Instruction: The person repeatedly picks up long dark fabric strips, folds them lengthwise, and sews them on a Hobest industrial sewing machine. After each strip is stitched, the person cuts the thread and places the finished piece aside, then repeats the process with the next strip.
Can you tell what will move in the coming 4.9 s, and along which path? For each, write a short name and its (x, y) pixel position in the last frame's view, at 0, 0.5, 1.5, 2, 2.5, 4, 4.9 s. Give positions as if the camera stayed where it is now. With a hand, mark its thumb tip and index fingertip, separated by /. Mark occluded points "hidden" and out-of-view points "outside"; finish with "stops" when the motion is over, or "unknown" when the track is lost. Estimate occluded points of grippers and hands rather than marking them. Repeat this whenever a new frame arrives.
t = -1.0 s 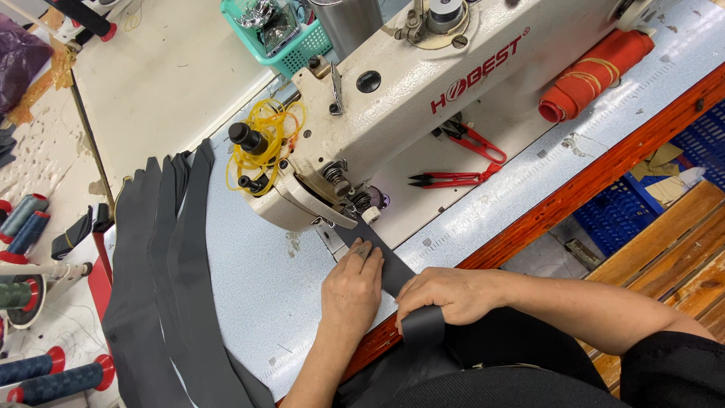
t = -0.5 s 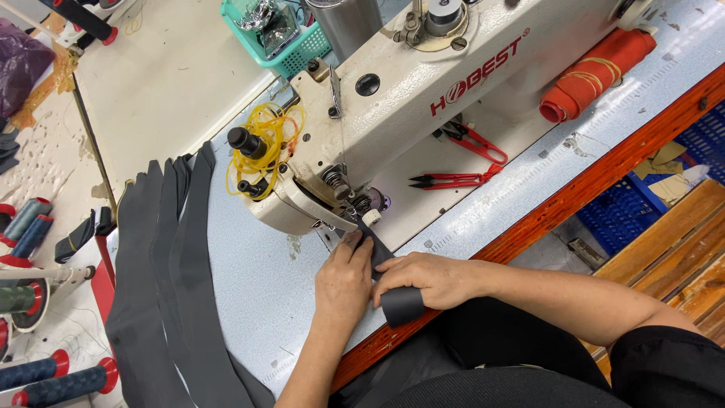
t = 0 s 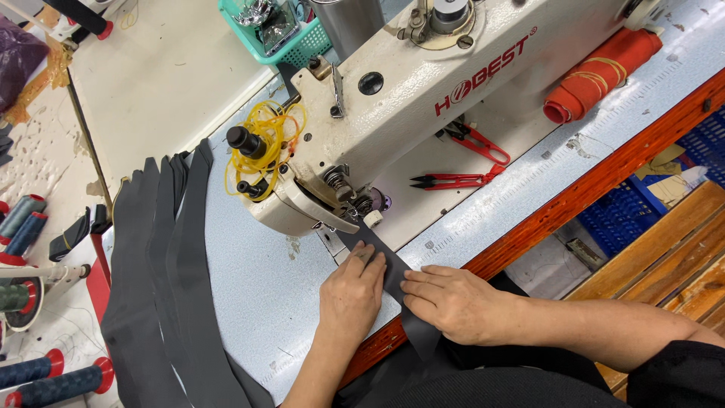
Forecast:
dark gray fabric strip: (366, 239) (358, 234) (353, 233) (349, 231) (337, 227) (331, 353) outside
dark gray fabric strip: (193, 278) (193, 278) (193, 278) (193, 278) (193, 278) (193, 278) (205, 301)
left hand: (382, 265)/(382, 255) (376, 262)/(376, 251) (378, 264)/(378, 256) (373, 261)/(373, 246) (347, 240)/(341, 239) outside outside
right hand: (427, 303)/(406, 298) (400, 289)/(384, 283) (401, 258)/(386, 255) (394, 242)/(370, 237) (399, 238)/(375, 239) (345, 308)/(343, 319) outside

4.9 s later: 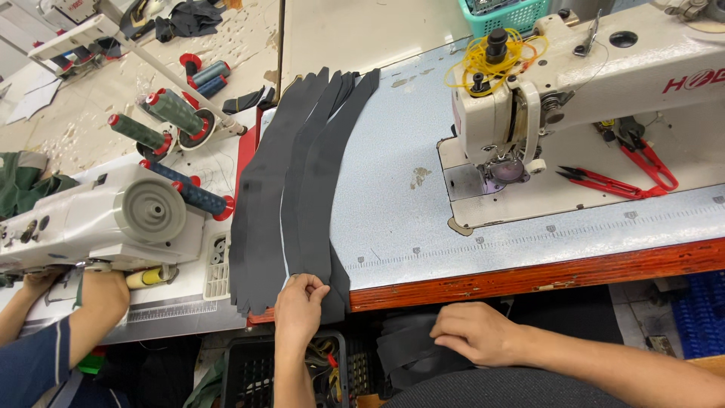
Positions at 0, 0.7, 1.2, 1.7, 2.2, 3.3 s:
dark gray fabric strip: (316, 198) (366, 201) (365, 201) (361, 208) (383, 247) (440, 278)
dark gray fabric strip: (261, 193) (259, 190) (260, 190) (294, 192) (345, 277) (473, 265)
left hand: (323, 287)/(323, 294) (279, 265)/(270, 263) (244, 249)/(242, 251) (433, 296)/(422, 302) (392, 266)/(374, 235) (460, 255)/(438, 220)
right hand: (436, 339)/(434, 337) (374, 261)/(368, 260) (375, 244)/(367, 242) (388, 275)/(379, 258) (437, 318)/(435, 326) (478, 326)/(465, 317)

